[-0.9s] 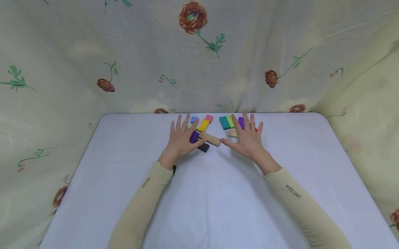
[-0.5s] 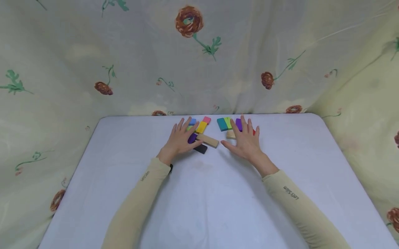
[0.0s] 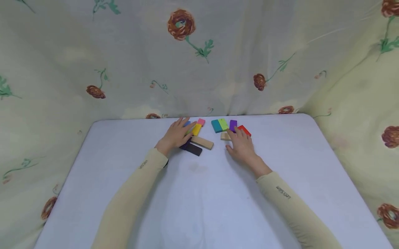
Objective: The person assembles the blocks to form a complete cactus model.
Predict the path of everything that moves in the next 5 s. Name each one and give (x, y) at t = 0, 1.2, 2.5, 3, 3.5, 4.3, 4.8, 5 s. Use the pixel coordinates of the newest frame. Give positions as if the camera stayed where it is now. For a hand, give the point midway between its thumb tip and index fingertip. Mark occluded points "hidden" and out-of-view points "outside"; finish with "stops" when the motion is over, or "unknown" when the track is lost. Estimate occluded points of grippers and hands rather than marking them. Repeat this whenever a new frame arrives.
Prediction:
light wooden plank: (226, 137) (228, 137) (229, 144) (231, 153) (230, 159) (224, 183) (221, 195) (221, 201)
right hand: (230, 137) (233, 135) (235, 143) (237, 150) (234, 157) (225, 177) (221, 188) (220, 190)

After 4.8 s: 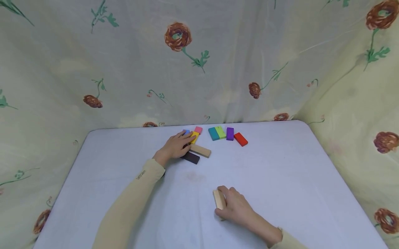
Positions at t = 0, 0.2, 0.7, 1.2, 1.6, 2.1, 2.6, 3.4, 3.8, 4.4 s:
light wooden plank: (219, 203) (219, 209) (219, 214) stops
tan wooden plank: (200, 150) (200, 150) (200, 150) (196, 148) (195, 148) (202, 156) (208, 170) (214, 183) stops
right hand: (219, 195) (218, 198) (216, 185) (203, 145) (201, 147) (204, 146) (211, 159) (215, 171) (216, 173) (219, 163)

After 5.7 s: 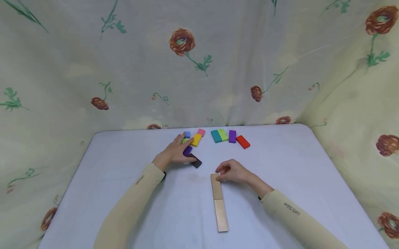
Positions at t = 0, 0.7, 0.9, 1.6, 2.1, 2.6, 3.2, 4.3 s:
small pink block: (201, 132) (201, 132) (201, 132) (201, 132) (201, 131) (209, 154) (213, 167) (214, 170)
right hand: (219, 172) (218, 170) (216, 159) (207, 131) (207, 130) (212, 149) (216, 162) (217, 162)

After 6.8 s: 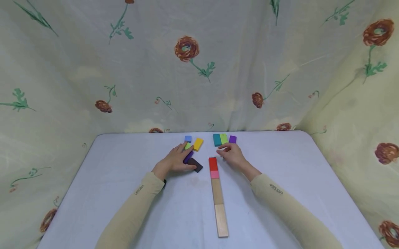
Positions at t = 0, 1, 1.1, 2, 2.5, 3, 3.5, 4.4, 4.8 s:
bright purple block: (233, 140) (225, 138) (217, 141) (211, 151) stops
small light blue block: (188, 139) (188, 139) (188, 139) (188, 139) (188, 139) (188, 139) (188, 139) (186, 139) (201, 137)
right hand: (221, 148) (229, 135) (222, 137) (215, 147) (215, 146) (216, 143) (215, 136) (194, 137) (205, 133)

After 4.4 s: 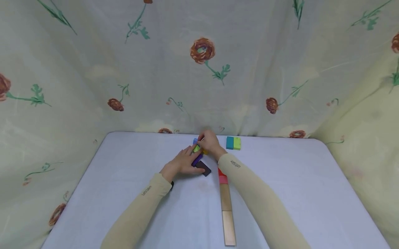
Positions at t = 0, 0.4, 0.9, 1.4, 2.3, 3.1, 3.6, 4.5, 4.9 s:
small light blue block: (196, 141) (211, 140) (218, 145) stops
right hand: (203, 140) (215, 136) (224, 141) (224, 143) (224, 143) (223, 143) (223, 143) (222, 144) (226, 137)

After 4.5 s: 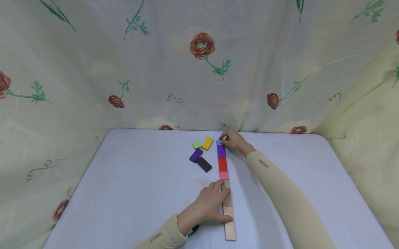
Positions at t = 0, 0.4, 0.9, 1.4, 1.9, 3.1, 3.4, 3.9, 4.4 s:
long lime green block: hidden hidden (238, 138) (240, 148) (239, 180) (239, 187) stops
right hand: (223, 140) (227, 134) (238, 135) (243, 140) (241, 174) (243, 177) (243, 146) (236, 137) (233, 137)

